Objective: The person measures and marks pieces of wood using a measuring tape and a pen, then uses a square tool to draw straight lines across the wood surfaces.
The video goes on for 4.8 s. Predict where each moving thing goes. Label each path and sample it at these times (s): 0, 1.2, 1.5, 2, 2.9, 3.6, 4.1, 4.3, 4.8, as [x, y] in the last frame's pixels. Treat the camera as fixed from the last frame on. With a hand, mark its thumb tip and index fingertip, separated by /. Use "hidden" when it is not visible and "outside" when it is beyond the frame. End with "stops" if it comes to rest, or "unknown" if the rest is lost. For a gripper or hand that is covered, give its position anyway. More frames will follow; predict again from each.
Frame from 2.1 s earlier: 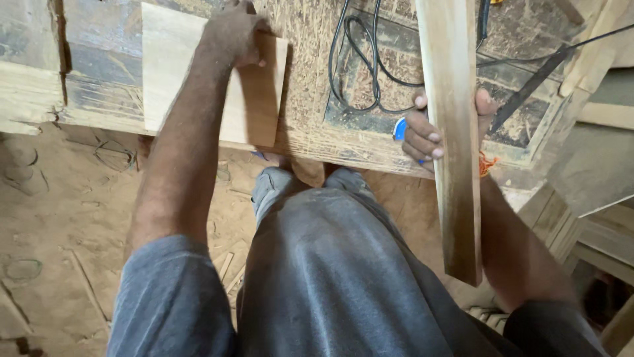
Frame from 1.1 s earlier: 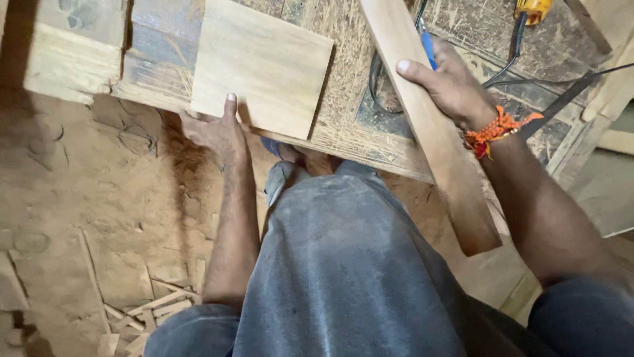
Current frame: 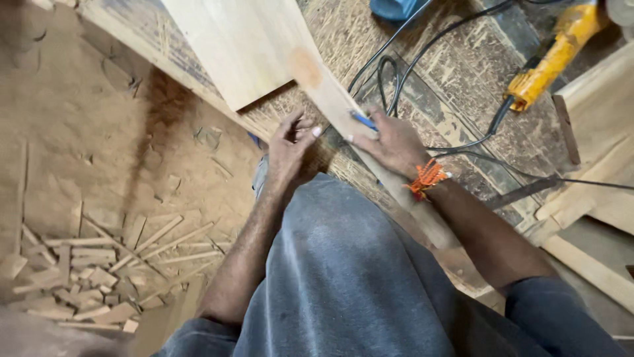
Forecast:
long narrow wooden plank: [369, 147] [363, 163] [363, 172] [379, 94] outside [184, 39] [223, 26] [218, 36] [229, 18]
wide rectangular wooden board: [238, 35] [188, 41] outside stops
blue ballpoint pen: [364, 120] [357, 134] [338, 119] [349, 59] [306, 81] [288, 80] [290, 79] [288, 76] [280, 76]
left hand: [317, 129]/[300, 107] [222, 86]/[188, 52] [333, 157]/[331, 112] [302, 94]/[304, 60] outside [300, 74]/[286, 9] [299, 75]/outside [287, 53]/[266, 15] [306, 65]/[302, 3]
right hand: [352, 136]/[364, 119] [342, 149]/[351, 126] [334, 133]/[331, 127] [340, 77]/[329, 81] [285, 88]/[296, 66] [277, 70]/[281, 77] [285, 74]/[287, 67] [284, 70]/[287, 64] [279, 71]/[280, 72]

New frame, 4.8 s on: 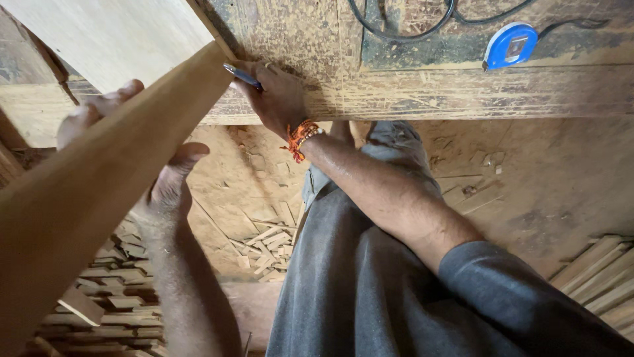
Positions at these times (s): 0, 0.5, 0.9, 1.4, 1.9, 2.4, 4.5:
long narrow wooden plank: [104, 174] [103, 145] [102, 125] [101, 117] [85, 106] [67, 143] hidden
blue ballpoint pen: [243, 77] [243, 74] [245, 64] [245, 65] [247, 62] [267, 67] hidden
left hand: [192, 156]/[101, 111] [206, 142]/[99, 87] [205, 128]/[149, 86] [206, 120]/[173, 98] [209, 108]/[188, 100] [198, 127]/[170, 104] unknown
right hand: [234, 79]/[241, 68] [232, 79]/[237, 61] [232, 71]/[237, 55] [230, 71]/[238, 55] [233, 67]/[240, 54] [273, 85]/[273, 57] [216, 94]/[217, 80]

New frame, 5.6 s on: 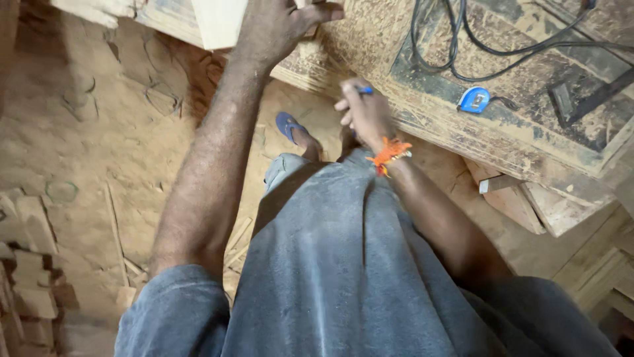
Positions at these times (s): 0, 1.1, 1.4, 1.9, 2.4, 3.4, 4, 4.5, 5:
long narrow wooden plank: [309, 15] [302, 134] [385, 137] [452, 175] [425, 203] [419, 197] [434, 194] [401, 203] [355, 214]
blue ballpoint pen: [365, 90] [445, 105] [517, 104] [544, 114] [487, 135] [536, 79] [492, 88] [445, 76] [428, 77]
left hand: [333, 15]/[320, 0] [301, 160]/[277, 115] [377, 181]/[385, 164] [471, 172]/[447, 133] [438, 186]/[418, 171] [438, 173]/[418, 172] [453, 172]/[425, 165] [427, 257]/[395, 213] [373, 274]/[367, 214]
right hand: [348, 90]/[343, 90] [408, 91]/[406, 68] [472, 93]/[468, 53] [501, 146]/[470, 110] [463, 167]/[437, 139] [512, 86]/[486, 93] [462, 115]/[444, 97] [422, 73]/[415, 67] [410, 68]/[408, 64]

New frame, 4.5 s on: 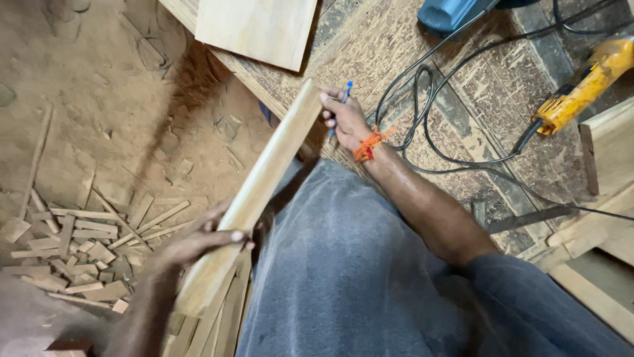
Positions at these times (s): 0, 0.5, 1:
long narrow wooden plank: [256, 193] [196, 180] [198, 162]
blue ballpoint pen: [340, 107] [331, 105] [334, 95]
left hand: [241, 239]/[246, 200] [132, 205]/[187, 172] [260, 146]/[213, 90]
right hand: [322, 96]/[321, 89] [320, 89]/[320, 86] [324, 75]/[321, 81]

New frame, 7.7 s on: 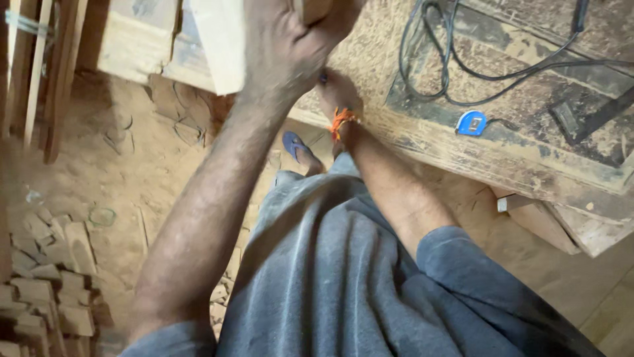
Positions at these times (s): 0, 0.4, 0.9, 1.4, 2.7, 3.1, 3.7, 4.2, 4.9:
long narrow wooden plank: [313, 12] [258, 7] [262, 106] [321, 94] [309, 81] [298, 68] [301, 72] [344, 96] [448, 71]
blue ballpoint pen: [324, 77] [325, 61] [341, 31] [316, 45] [282, 95] [288, 101] [291, 90] [363, 13] [457, 21]
left hand: [361, 8]/outside [312, 17]/outside [283, 84]/[280, 67] [334, 133]/[329, 134] [401, 116]/[374, 115] [401, 89]/[386, 70] [405, 113]/[397, 62] [430, 139]/[410, 68] [515, 190]/[626, 143]
right hand: [311, 78]/[317, 76] [317, 61]/[320, 74] [326, 38]/[330, 40] [312, 57]/[314, 54] [292, 102]/[291, 95] [297, 107]/[297, 102] [298, 98]/[297, 94] [351, 29]/[345, 36] [465, 53]/[435, 43]

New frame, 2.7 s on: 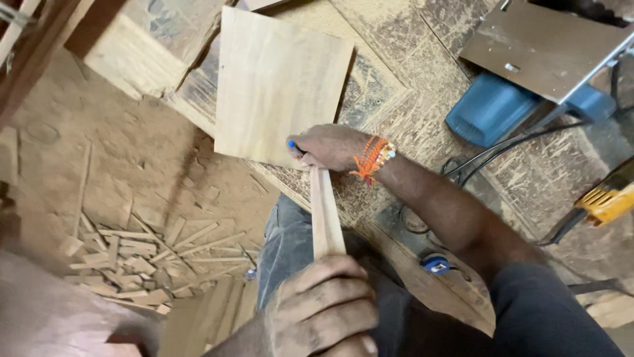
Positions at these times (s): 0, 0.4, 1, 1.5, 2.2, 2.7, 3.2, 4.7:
long narrow wooden plank: [330, 253] [327, 253] [327, 255] [352, 321] [437, 271] [463, 280] [478, 260] [433, 277]
wide rectangular wooden board: [280, 87] [280, 87] [280, 87] [280, 87] [280, 87] [280, 71] [259, 43] [245, 44]
blue ballpoint pen: [295, 149] [297, 153] [305, 148] [403, 136] [466, 205] [477, 285] [488, 262] [305, 115]
left hand: [384, 340]/[365, 325] [396, 325]/[394, 316] [388, 346]/[406, 316] outside/[412, 317] outside [314, 176]/[300, 110] [291, 110]/[331, 94] [204, 92]/[192, 61]
right hand: [300, 161]/[302, 153] [303, 164]/[305, 158] [307, 161]/[308, 153] [385, 141]/[377, 140] [457, 234]/[441, 202] [467, 287]/[475, 273] [475, 264]/[484, 255] [273, 135]/[301, 109]

